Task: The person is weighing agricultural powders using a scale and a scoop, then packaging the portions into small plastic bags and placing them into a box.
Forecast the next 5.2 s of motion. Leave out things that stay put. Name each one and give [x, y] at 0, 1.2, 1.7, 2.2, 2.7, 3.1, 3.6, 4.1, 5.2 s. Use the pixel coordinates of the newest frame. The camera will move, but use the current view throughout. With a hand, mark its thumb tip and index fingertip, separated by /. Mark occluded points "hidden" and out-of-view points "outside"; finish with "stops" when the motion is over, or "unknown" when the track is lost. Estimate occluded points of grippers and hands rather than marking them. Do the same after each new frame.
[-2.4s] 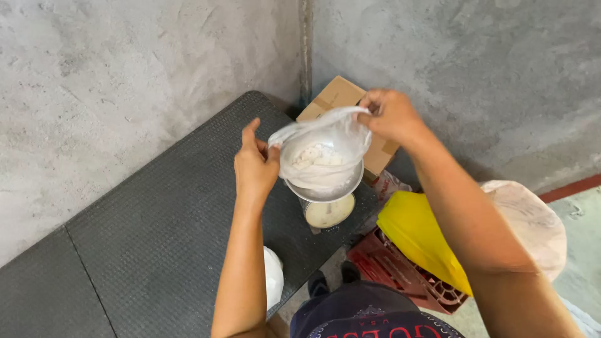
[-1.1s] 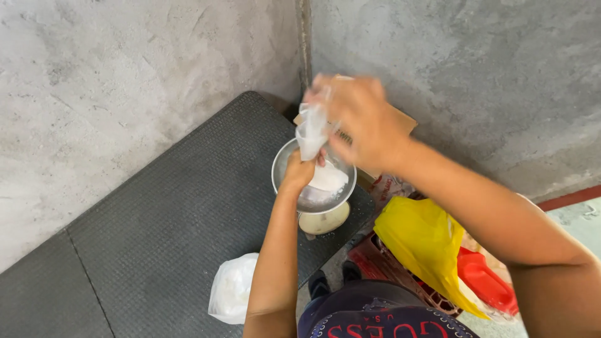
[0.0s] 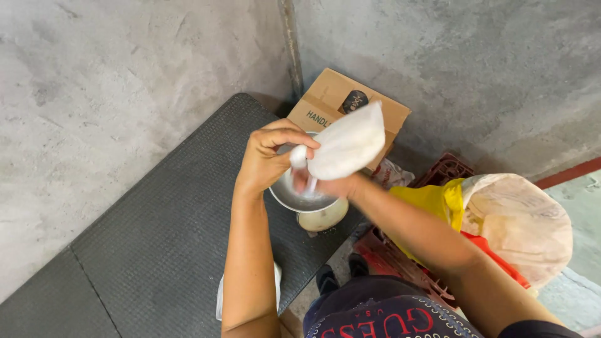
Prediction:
small white plastic bag of powder: [346, 144] [313, 170] [319, 181] [319, 180] [319, 170] [315, 182] [315, 182] [315, 182] [238, 239]
left hand: [312, 153]/[314, 144] [310, 159]/[308, 155] [313, 157]/[311, 159] [305, 155]/[305, 157] [320, 181]/[308, 168] [333, 229]/[288, 203] [379, 283]/[337, 262] [321, 231]/[289, 211] [224, 269]/[223, 269]
right hand: [301, 168]/[295, 168] [318, 159]/[317, 157] [319, 160]/[321, 156] [314, 163]/[315, 160] [329, 168]/[332, 165] [385, 218]/[390, 198] [429, 263]/[430, 238] [356, 206]/[354, 183] [246, 209]/[233, 208]

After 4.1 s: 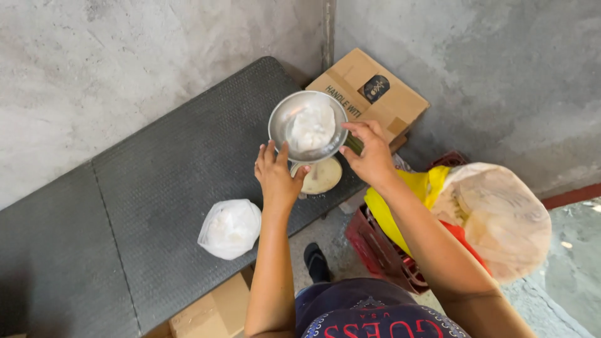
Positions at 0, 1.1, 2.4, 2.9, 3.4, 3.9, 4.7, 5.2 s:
small white plastic bag of powder: [311, 126] [232, 148] outside outside outside outside hidden hidden
left hand: [308, 169]/[284, 143] [215, 167]/[214, 165] outside outside outside outside outside outside/[33, 321]
right hand: [342, 149]/[344, 126] [246, 124]/[235, 119] outside outside outside outside outside [79, 334]/[75, 302]

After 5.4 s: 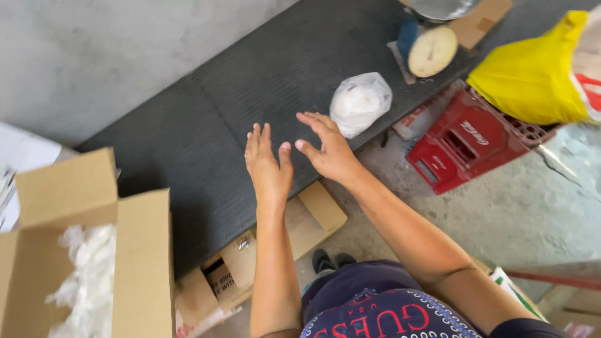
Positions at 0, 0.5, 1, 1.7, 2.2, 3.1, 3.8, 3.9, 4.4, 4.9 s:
thin translucent plastic bag: hidden hidden hidden [335, 74] [355, 48] [458, 49] [495, 71] [499, 68] [479, 69] [470, 65]
left hand: [285, 145]/[266, 125] [315, 111]/[315, 95] [324, 99]/[326, 92] [322, 84]/[323, 83] [324, 67]/[325, 67] [444, 60]/[444, 62] [486, 55]/[488, 57] [480, 77]/[472, 74] [458, 56]/[465, 54] [436, 68]/[441, 56]
right hand: [298, 144]/[299, 115] [331, 107]/[333, 88] [350, 104]/[336, 89] [349, 103]/[342, 85] [374, 49]/[371, 51] [455, 65]/[464, 44] [493, 68]/[483, 70] [517, 51]/[501, 52] [485, 72]/[480, 71] [491, 72]/[492, 62]

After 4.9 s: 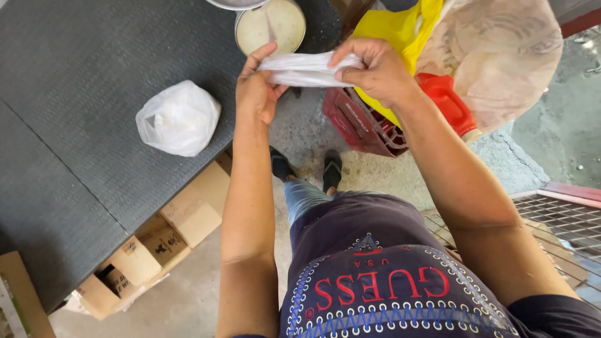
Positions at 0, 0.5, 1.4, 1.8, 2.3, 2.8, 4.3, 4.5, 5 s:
thin translucent plastic bag: [305, 70] [315, 56] outside outside outside outside stops
red plastic scoop: [445, 103] [445, 103] [445, 103] [445, 103] [445, 103] [445, 103] [440, 78] [450, 65] [454, 58]
yellow sack with white lining: [465, 56] [465, 56] [465, 56] [465, 56] [465, 56] [465, 56] [432, 73] [434, 78] [434, 80]
left hand: [272, 67]/[274, 48] [302, 75]/[305, 62] outside outside outside outside [434, 59]/[434, 44] [430, 58]/[430, 43] [429, 54]/[424, 40]
right hand: [336, 77]/[333, 65] [339, 52]/[329, 28] outside outside outside outside [439, 92]/[448, 87] [453, 74]/[457, 67] [457, 70]/[464, 66]

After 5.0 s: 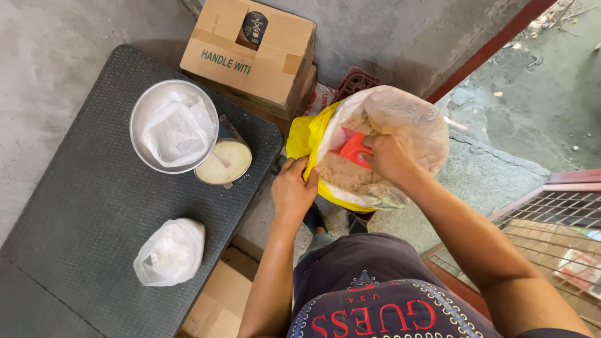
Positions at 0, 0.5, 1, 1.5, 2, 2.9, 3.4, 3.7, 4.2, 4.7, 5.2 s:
thin translucent plastic bag: [177, 129] [177, 129] [177, 129] [177, 129] [177, 129] [162, 126] [167, 128] [159, 126] [155, 122] stops
red plastic scoop: [354, 148] [353, 150] [356, 151] [340, 152] [362, 164] [156, 142] [142, 129] [197, 128] [373, 176] [371, 198] [395, 134]
yellow sack with white lining: [369, 147] [368, 145] [367, 142] [367, 142] [355, 140] [353, 147] [353, 147] [353, 147] [353, 147] [352, 144] [352, 138]
left hand: [316, 168]/[309, 158] [318, 167]/[311, 161] [320, 168]/[313, 159] [321, 169]/[316, 162] [302, 167]/[291, 156] [145, 157]/[133, 142] [131, 163]/[116, 142] [96, 164]/[74, 144] [273, 163]/[253, 137] [304, 170]/[287, 145] [306, 166]/[293, 162]
right hand: [361, 157]/[367, 150] [361, 161]/[366, 154] [365, 161]/[368, 154] [346, 162]/[353, 154] [380, 177]/[391, 170] [149, 154]/[149, 131] [137, 135]/[135, 132] [187, 136]/[206, 131] [377, 173]/[389, 183] [373, 201]/[378, 190] [408, 141]/[420, 129]

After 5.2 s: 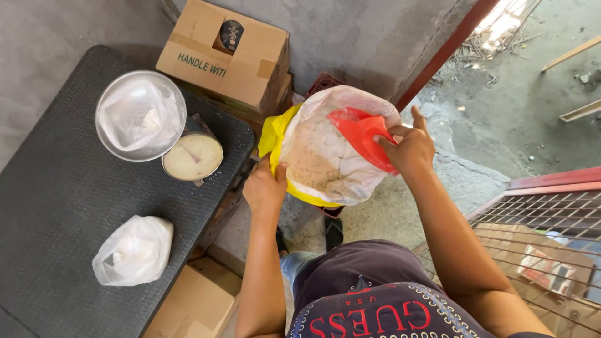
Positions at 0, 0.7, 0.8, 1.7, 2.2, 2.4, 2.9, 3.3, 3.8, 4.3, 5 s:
thin translucent plastic bag: [139, 115] [139, 115] [139, 115] [139, 115] [139, 115] [139, 115] [139, 115] [139, 115] [139, 115] [138, 138] [153, 131]
red plastic scoop: [366, 136] [361, 119] [376, 114] [325, 158] [335, 168] [330, 168] [316, 157] [323, 159] [327, 148] [155, 132] [107, 131]
yellow sack with white lining: [331, 146] [329, 133] [333, 121] [329, 138] [328, 143] [331, 143] [328, 145] [326, 146] [323, 148] [316, 161] [316, 161]
left hand: [282, 163]/[270, 159] [323, 139]/[316, 132] [294, 125]/[285, 130] [280, 169]/[273, 172] [309, 184]/[293, 157] [297, 184]/[280, 159] [296, 187]/[283, 162] [291, 183]/[273, 161] [250, 169]/[235, 155] [108, 164]/[93, 150] [109, 159]/[98, 133]
right hand: [376, 141]/[387, 131] [370, 118]/[378, 109] [384, 117]/[394, 108] [341, 165]/[339, 151] [345, 171]/[349, 163] [338, 173]/[344, 165] [325, 165]/[331, 158] [332, 165]/[338, 155] [349, 153]/[355, 146] [170, 123]/[184, 118] [114, 124]/[116, 121]

